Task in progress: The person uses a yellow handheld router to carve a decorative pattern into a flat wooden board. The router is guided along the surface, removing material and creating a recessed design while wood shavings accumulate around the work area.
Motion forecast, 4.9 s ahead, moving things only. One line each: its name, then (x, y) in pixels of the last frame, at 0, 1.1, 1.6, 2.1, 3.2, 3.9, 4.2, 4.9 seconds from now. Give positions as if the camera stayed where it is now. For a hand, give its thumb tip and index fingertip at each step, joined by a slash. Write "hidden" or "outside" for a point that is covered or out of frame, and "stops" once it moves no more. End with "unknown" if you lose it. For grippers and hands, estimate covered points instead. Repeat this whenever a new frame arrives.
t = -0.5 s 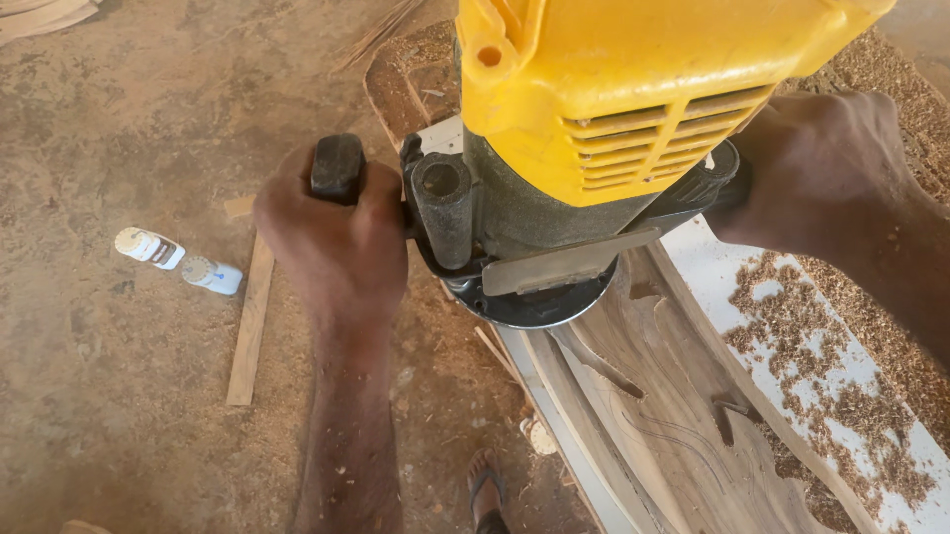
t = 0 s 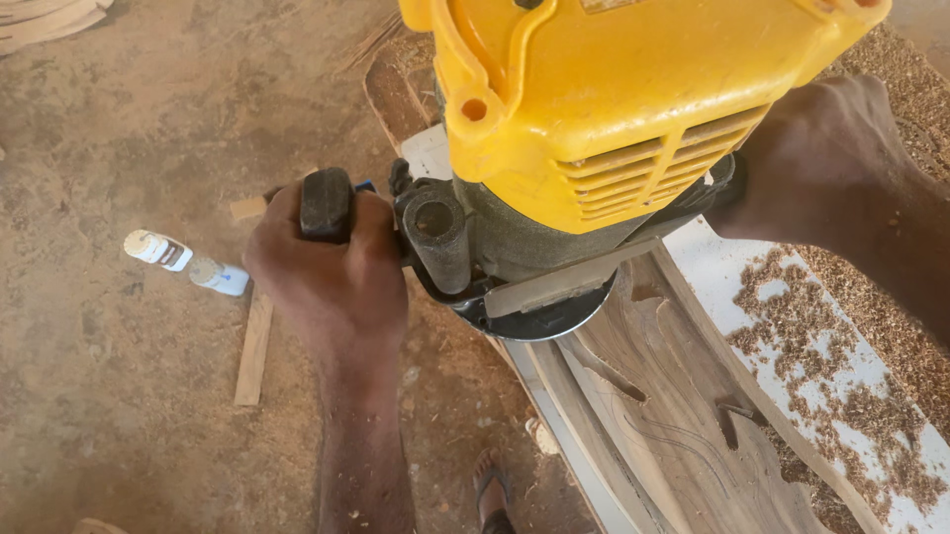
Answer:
yellow handheld router: (572, 156) (568, 157) (571, 155) (581, 150) (603, 137) (606, 108) (597, 106) (544, 127)
left hand: (359, 207)/(361, 231) (367, 197)/(373, 219) (376, 182)/(369, 215) (389, 166)/(381, 194) (423, 140)/(413, 162) (422, 120)/(414, 137) (411, 121)/(403, 136) (366, 147)/(361, 163)
right hand: (728, 173)/(749, 147) (717, 162)/(726, 138) (725, 166)/(740, 155) (734, 176)/(757, 179) (757, 212)/(776, 213) (756, 192)/(785, 159) (741, 177)/(766, 141) (691, 158)/(717, 142)

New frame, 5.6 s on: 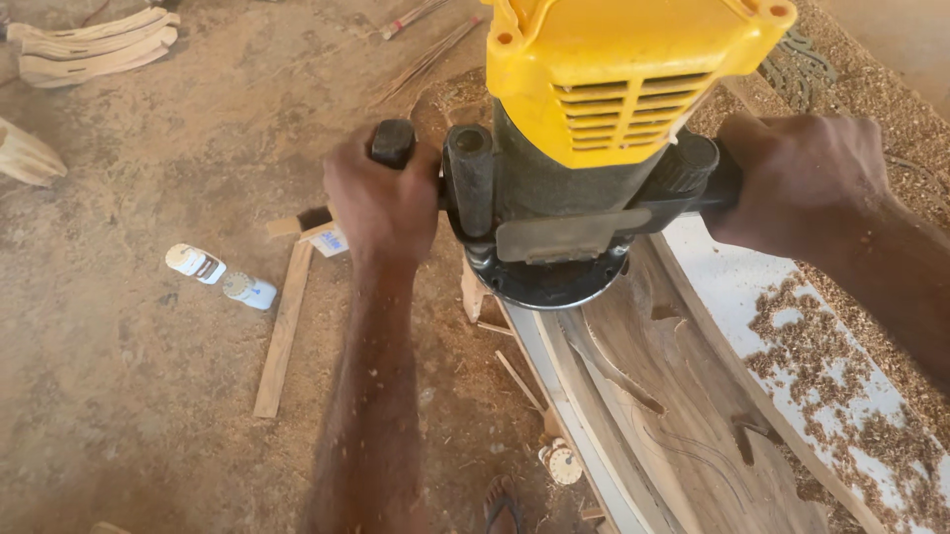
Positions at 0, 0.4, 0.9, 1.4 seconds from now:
yellow handheld router: (582, 141) (562, 155) (596, 127) (648, 152)
left hand: (419, 153)/(412, 173) (411, 168)/(407, 184) (435, 138)/(426, 147) (472, 144)/(461, 144)
right hand: (714, 197)/(736, 177) (702, 204)/(724, 194) (724, 194)/(739, 184) (751, 211)/(760, 179)

